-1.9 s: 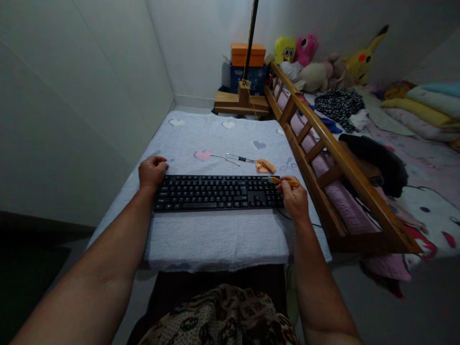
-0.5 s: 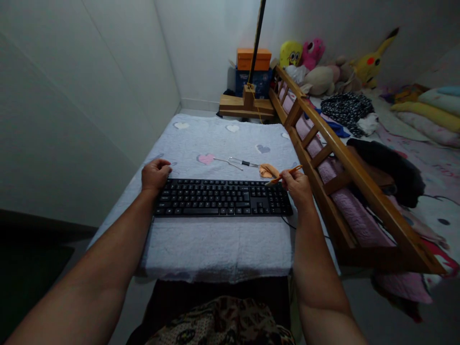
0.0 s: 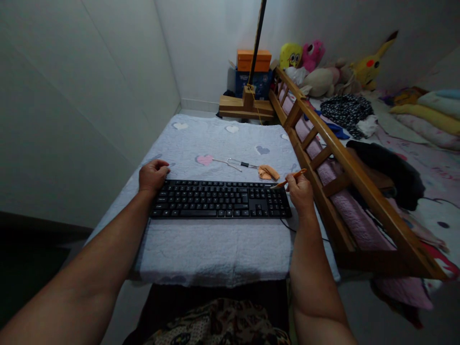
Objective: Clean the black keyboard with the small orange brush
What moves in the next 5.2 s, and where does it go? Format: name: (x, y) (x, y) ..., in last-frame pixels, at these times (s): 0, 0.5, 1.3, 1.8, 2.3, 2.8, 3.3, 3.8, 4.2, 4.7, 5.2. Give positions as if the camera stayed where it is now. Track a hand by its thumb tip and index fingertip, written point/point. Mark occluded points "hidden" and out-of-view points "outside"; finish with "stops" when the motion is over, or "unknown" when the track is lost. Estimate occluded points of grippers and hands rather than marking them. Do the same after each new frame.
small orange brush: (288, 179) (283, 180) (293, 181) (283, 182) (281, 190) (281, 190) (280, 190) (281, 190) (281, 201) (287, 193) (278, 187)
left hand: (168, 170)/(168, 167) (168, 169)/(169, 167) (167, 169)/(167, 166) (168, 170)/(168, 167) (168, 170)/(168, 168) (167, 169)/(168, 168) (167, 170)/(167, 168) (167, 169)/(168, 167) (168, 169)/(168, 167) (165, 173)/(166, 167) (159, 193)/(163, 188)
right hand: (288, 174)/(287, 180) (283, 174)/(281, 182) (294, 176)/(291, 181) (282, 176)/(280, 180) (279, 183)/(276, 190) (279, 183)/(276, 191) (277, 184)/(274, 192) (276, 188)/(274, 191) (276, 199)/(274, 202) (283, 192)/(279, 194) (276, 187)/(270, 187)

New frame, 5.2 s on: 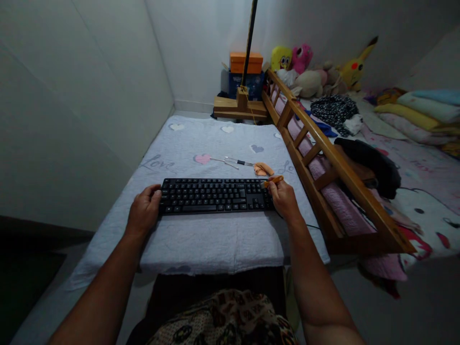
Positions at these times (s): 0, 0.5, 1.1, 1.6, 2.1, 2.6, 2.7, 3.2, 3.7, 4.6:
small orange brush: (272, 181) (277, 196) (277, 189) (280, 184) (282, 182) (290, 182) (283, 182) (288, 183) (279, 189) (277, 190)
right hand: (270, 182)/(265, 182) (276, 193)/(272, 198) (275, 188)/(271, 192) (277, 184)/(273, 184) (279, 180)/(277, 183) (287, 181)/(285, 183) (281, 180)/(278, 183) (286, 182)/(284, 184) (278, 185)/(276, 188) (275, 188)/(274, 192)

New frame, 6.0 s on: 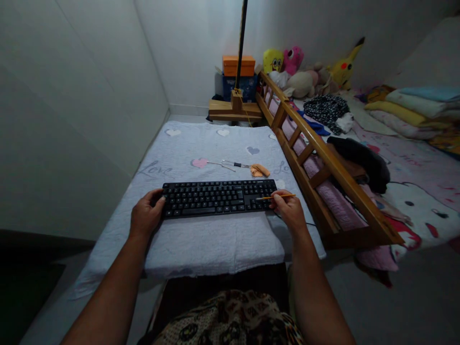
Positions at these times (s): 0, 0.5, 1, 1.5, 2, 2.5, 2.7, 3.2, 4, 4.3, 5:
small orange brush: (275, 196) (289, 195) (286, 194) (287, 196) (287, 199) (277, 199) (285, 199) (279, 200) (281, 204) (294, 204) (300, 204)
right hand: (274, 194)/(272, 198) (286, 192)/(284, 196) (283, 192)/(282, 196) (285, 194)/(283, 197) (285, 196)/(283, 201) (275, 197)/(273, 201) (283, 197)/(281, 201) (277, 197)/(276, 202) (278, 201)/(277, 205) (291, 202)/(289, 206) (296, 203)/(294, 206)

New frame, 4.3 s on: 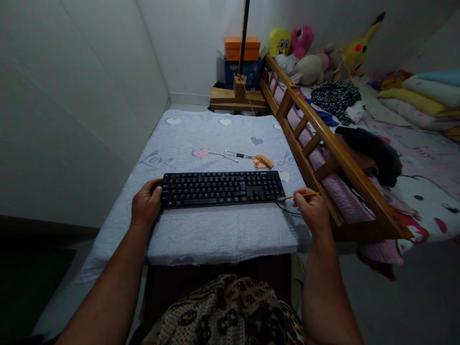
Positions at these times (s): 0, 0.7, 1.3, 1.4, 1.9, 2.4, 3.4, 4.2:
small orange brush: (298, 196) (305, 197) (285, 192) (289, 192) (287, 178) (272, 172) (273, 183) (279, 190)
right hand: (296, 194)/(293, 198) (300, 195)/(298, 198) (283, 190)/(281, 194) (287, 190)/(286, 194) (285, 175)/(281, 177) (269, 170)/(264, 172) (271, 180)/(268, 184) (277, 185)/(276, 192)

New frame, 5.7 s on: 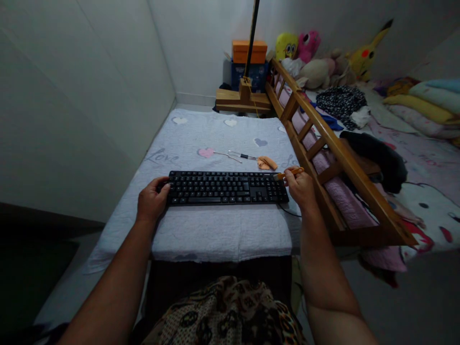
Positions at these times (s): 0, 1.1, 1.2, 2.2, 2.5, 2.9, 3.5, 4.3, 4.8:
small orange brush: (289, 174) (296, 175) (294, 176) (299, 186) (303, 190) (300, 176) (302, 186) (305, 195) (285, 169)
right hand: (286, 170)/(282, 175) (292, 170)/(289, 176) (291, 171)/(288, 176) (295, 182)/(293, 188) (298, 185)/(297, 193) (297, 170)/(294, 175) (298, 182)/(296, 189) (301, 188)/(303, 199) (280, 165)/(281, 171)

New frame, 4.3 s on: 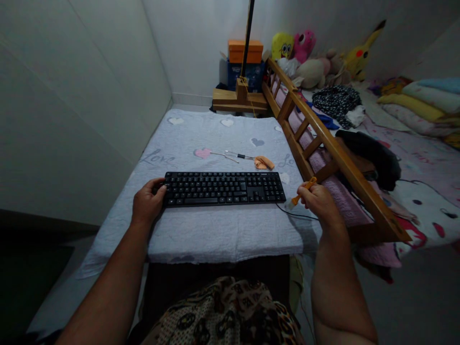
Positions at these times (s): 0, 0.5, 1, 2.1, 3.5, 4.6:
small orange brush: (301, 194) (281, 168) (275, 165) (284, 167) (284, 167) (277, 172)
right hand: (298, 187)/(299, 198) (276, 164)/(277, 170) (271, 162)/(270, 169) (284, 164)/(281, 168) (280, 164)/(278, 169) (272, 168)/(273, 173)

